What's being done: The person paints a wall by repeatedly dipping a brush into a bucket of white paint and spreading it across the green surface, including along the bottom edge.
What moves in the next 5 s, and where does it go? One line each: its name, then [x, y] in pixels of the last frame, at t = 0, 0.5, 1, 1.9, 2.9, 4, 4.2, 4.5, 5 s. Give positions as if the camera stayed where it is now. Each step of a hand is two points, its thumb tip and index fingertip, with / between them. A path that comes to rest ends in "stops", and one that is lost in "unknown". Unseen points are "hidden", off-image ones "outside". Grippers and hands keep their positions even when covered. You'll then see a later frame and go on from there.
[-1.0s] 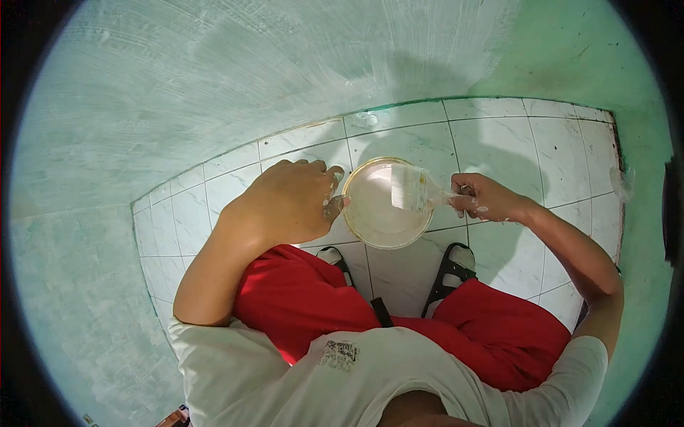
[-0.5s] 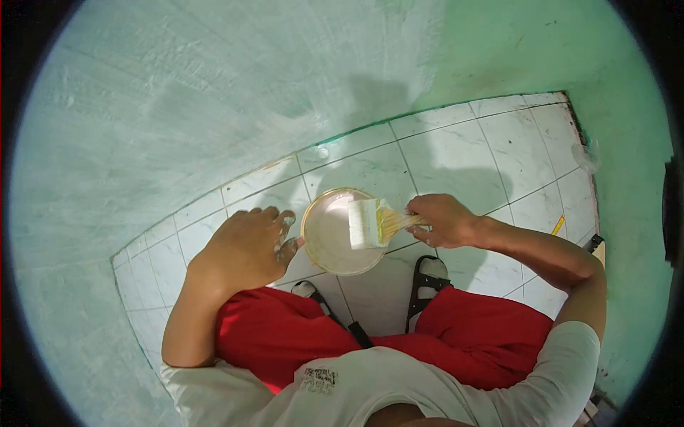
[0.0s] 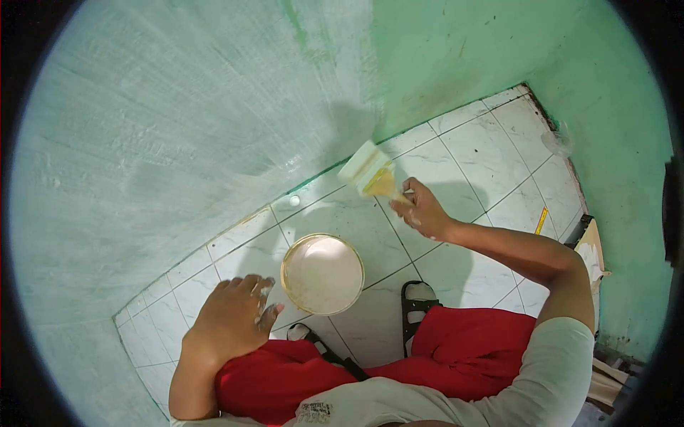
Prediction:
wide paintbrush: [376, 176] [394, 155] [399, 129] [403, 149] [402, 149] [392, 144] [396, 140] [401, 144] [382, 152]
left hand: [277, 308]/[266, 288] [273, 335]/[259, 310] [275, 332]/[260, 311] [277, 326]/[262, 308] [272, 332]/[258, 309] [269, 326]/[258, 300] [269, 327]/[259, 299] [272, 327]/[261, 301] [269, 326]/[259, 305]
right hand: [390, 205]/[400, 198] [399, 166]/[405, 169] [402, 137]/[408, 146] [417, 156]/[416, 148] [416, 159]/[416, 151] [402, 156]/[403, 150] [406, 152]/[406, 145] [414, 159]/[414, 152] [393, 165]/[395, 161]

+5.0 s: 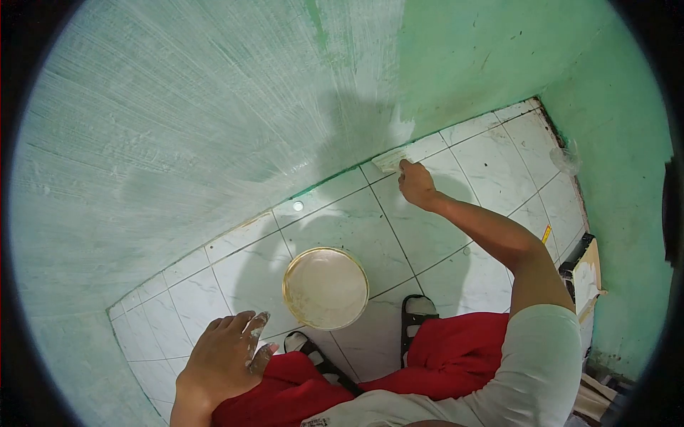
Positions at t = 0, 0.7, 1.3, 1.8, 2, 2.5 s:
wide paintbrush: [392, 162] [391, 171] [372, 169] [366, 176] [362, 174] [357, 181]
left hand: [272, 349]/[261, 326] [258, 329]/[252, 307] [247, 331]/[244, 308] [247, 335]/[245, 310] [246, 335]/[244, 310] [241, 340]/[240, 313]
right hand: [403, 177]/[404, 173] [401, 190]/[403, 183] [381, 185]/[383, 178] [377, 190]/[378, 184] [372, 186]/[372, 180] [365, 196]/[367, 190]

